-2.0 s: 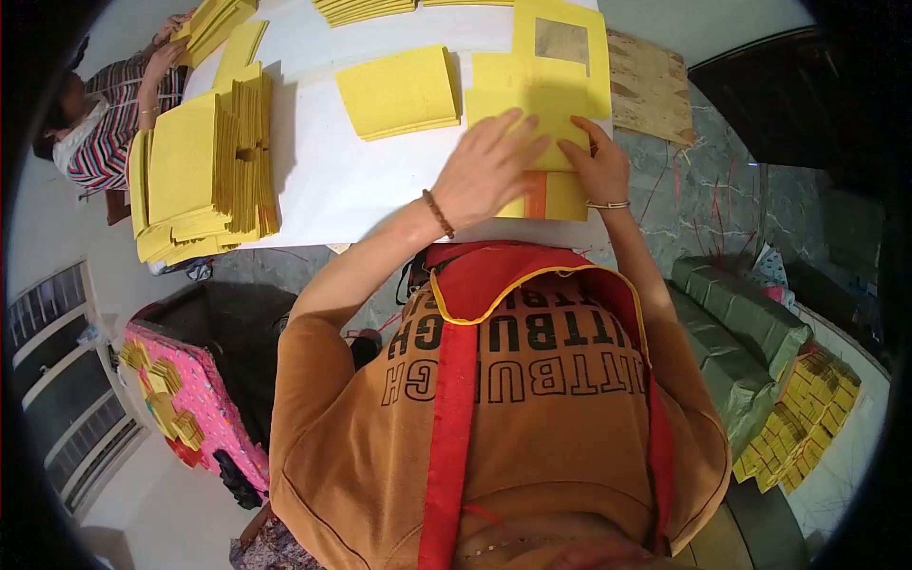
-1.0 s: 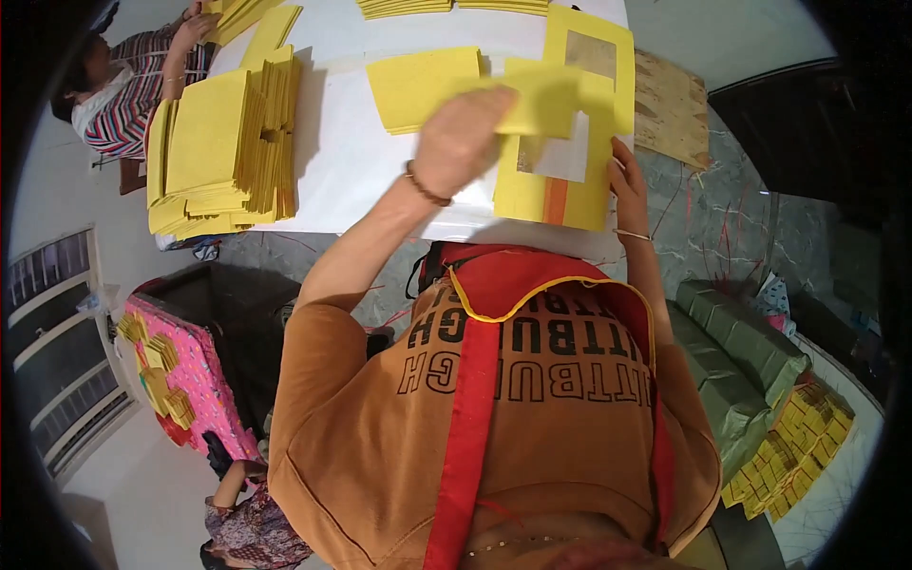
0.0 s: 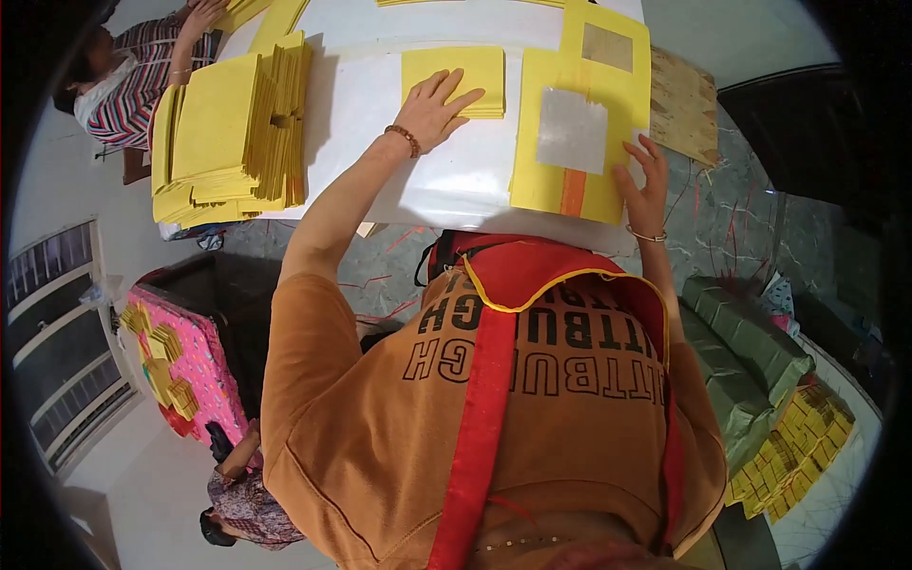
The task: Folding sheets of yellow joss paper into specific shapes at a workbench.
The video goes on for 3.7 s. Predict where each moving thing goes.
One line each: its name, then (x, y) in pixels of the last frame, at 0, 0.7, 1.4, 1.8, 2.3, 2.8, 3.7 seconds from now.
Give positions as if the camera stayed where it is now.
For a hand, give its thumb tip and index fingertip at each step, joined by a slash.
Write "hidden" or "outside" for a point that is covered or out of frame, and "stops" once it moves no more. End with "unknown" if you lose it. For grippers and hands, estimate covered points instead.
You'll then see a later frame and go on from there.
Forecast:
left hand: (465, 117)/(480, 90) (540, 195)/(550, 175) (537, 181)/(536, 178) (538, 174)/(536, 178) (510, 155)/(536, 137) (520, 161)/(513, 162) (529, 131)/(522, 111)
right hand: (621, 166)/(633, 142) (597, 177)/(602, 159) (622, 166)/(602, 160) (635, 170)/(607, 160) (605, 176)/(606, 161) (610, 181)/(605, 172) (610, 144)/(630, 126)

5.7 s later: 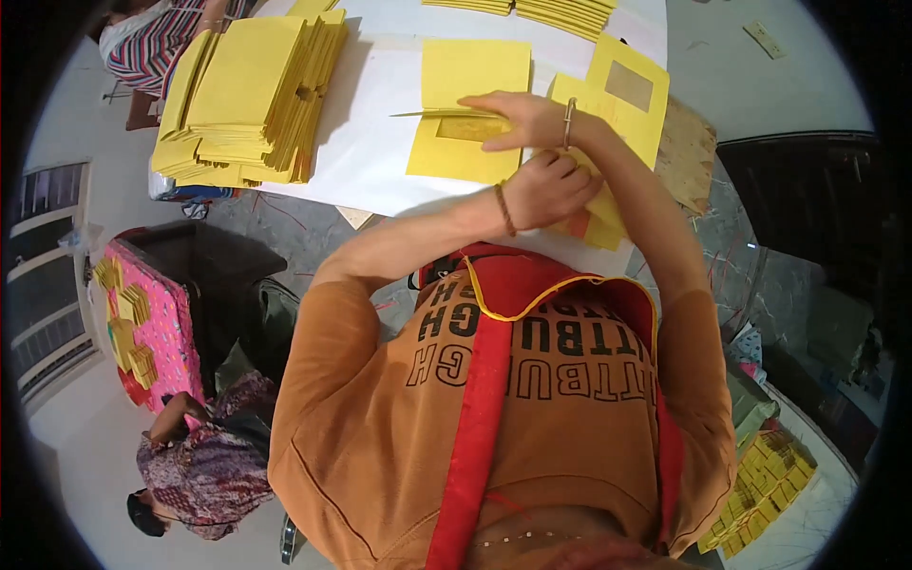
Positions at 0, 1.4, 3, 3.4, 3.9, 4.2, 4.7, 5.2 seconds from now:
stack of folded yellow joss paper: (476, 83) (481, 106) (437, 108) (431, 107) (445, 103) (466, 85) (468, 74) (479, 65)
yellow joss paper bundle: (587, 154) (439, 45) hidden hidden hidden hidden hidden hidden
left hand: (575, 191)/(596, 168) (421, 55)/(425, 43) (421, 135)/(414, 89) (419, 138)/(421, 103) (429, 77)/(428, 84) (443, 58)/(436, 66) (484, 128)/(500, 75) (491, 125)/(504, 89)
right hand: (489, 149)/(461, 104) (508, 102)/(499, 65) (452, 129)/(489, 76) (456, 125)/(505, 72) (460, 104)/(493, 82) (489, 77)/(501, 77) (492, 73)/(506, 67) (495, 85)/(528, 78)

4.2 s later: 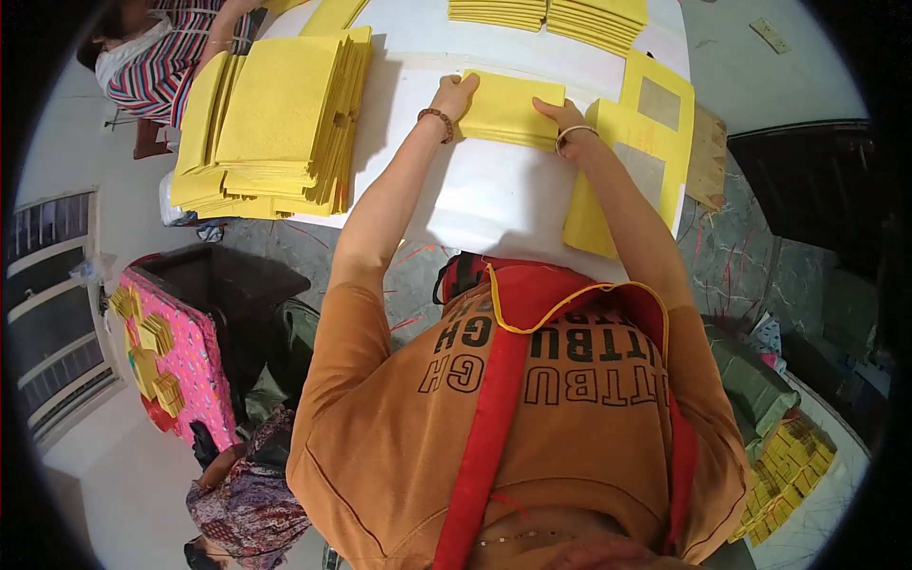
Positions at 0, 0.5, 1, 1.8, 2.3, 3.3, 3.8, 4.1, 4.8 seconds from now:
stack of folded yellow joss paper: (510, 108) (515, 99) (527, 88) stops
left hand: (478, 77)/(469, 84) (526, 150)/(539, 96) (531, 146)/(542, 109) (515, 124)/(545, 91) (523, 119)/(538, 82) (579, 252)/(599, 216) (589, 233)/(595, 225) (590, 245)/(599, 233) (596, 225)/(591, 221)
right hand: (528, 98)/(535, 96) (529, 92)/(539, 84) (533, 105)/(562, 95) (703, 185)/(701, 173) (684, 197)/(680, 185) (654, 215)/(668, 193) (646, 214)/(646, 201) (649, 211)/(646, 199) (668, 206)/(647, 197)

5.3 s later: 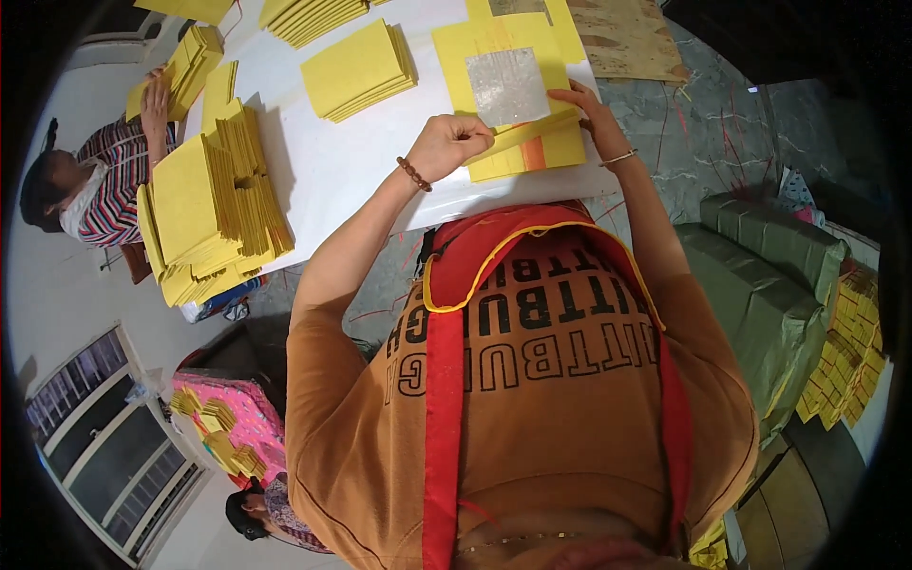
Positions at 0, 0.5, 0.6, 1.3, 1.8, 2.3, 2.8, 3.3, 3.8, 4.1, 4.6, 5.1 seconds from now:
yellow joss paper bundle: (509, 90) (509, 87) (509, 88) (513, 100) (500, 93) (505, 88) (506, 89) (499, 80) (320, 44) (347, 66) stops
left hand: (487, 142)/(485, 145) (482, 153)/(490, 122) (472, 135)/(485, 108) (468, 132)/(466, 130) (466, 112)/(462, 114) (504, 108)/(506, 81) (527, 131)/(523, 91) (506, 118)/(519, 82) (329, 72)/(334, 41) (365, 92)/(370, 64) (389, 102)/(384, 70) (382, 100)/(380, 66)
right hand: (568, 100)/(550, 89) (565, 128)/(550, 91) (564, 125)/(549, 91) (556, 128)/(556, 107) (546, 107)/(550, 85) (546, 108)/(549, 86) (551, 116)/(551, 91) (573, 110)/(576, 82) (561, 126)/(574, 92) (561, 125)/(572, 95) (564, 130)/(574, 100) (568, 116)/(587, 84)

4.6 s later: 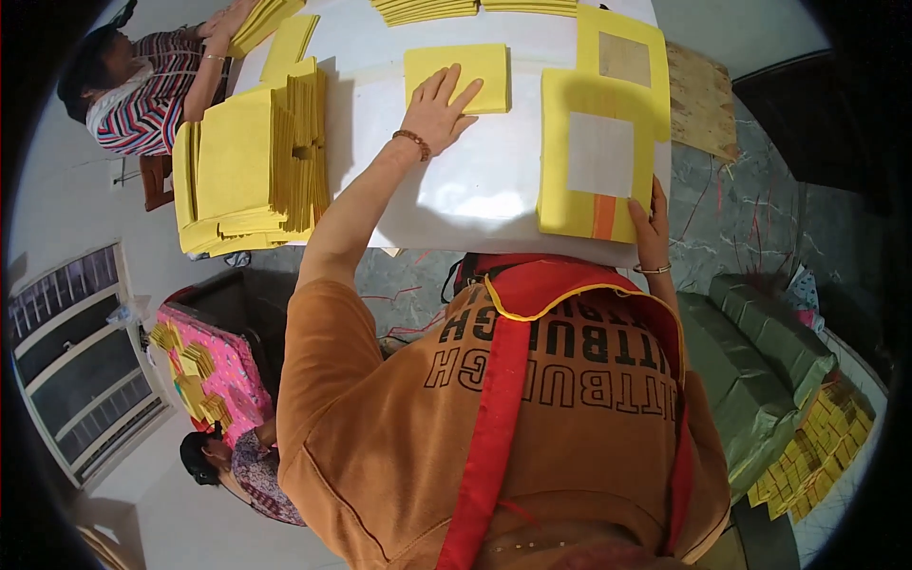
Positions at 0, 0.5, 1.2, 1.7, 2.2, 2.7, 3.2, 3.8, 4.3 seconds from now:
left hand: (473, 115)/(478, 82) (465, 109)/(475, 75) (576, 227)/(591, 195) (579, 211)/(581, 201) (573, 194)/(569, 192) (569, 187)/(570, 180) (548, 182)/(575, 168) (559, 156)/(548, 160) (557, 148)/(543, 144)
right hand: (631, 201)/(647, 174) (638, 189)/(664, 163) (622, 182)/(625, 165) (636, 177)/(627, 173) (658, 173)/(628, 173) (627, 189)/(624, 173) (640, 200)/(636, 184) (635, 183)/(642, 159) (629, 175)/(634, 154)

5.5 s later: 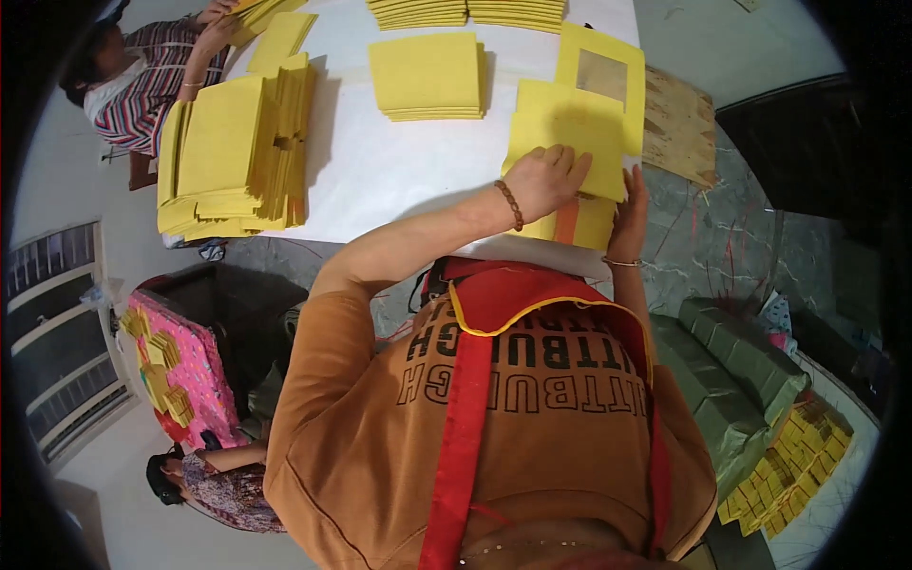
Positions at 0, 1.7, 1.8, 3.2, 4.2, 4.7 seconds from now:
yellow joss paper bundle: (569, 154) (435, 69) stops
left hand: (559, 186)/(579, 156) (504, 157)/(512, 116) (522, 176)/(529, 139) (544, 200)/(542, 202) (515, 184)/(546, 166) (514, 182)/(517, 184)
right hand: (635, 191)/(623, 167) (610, 196)/(609, 187) (610, 196)/(608, 187) (621, 191)/(605, 186) (607, 205)/(610, 180) (606, 208)/(601, 203)

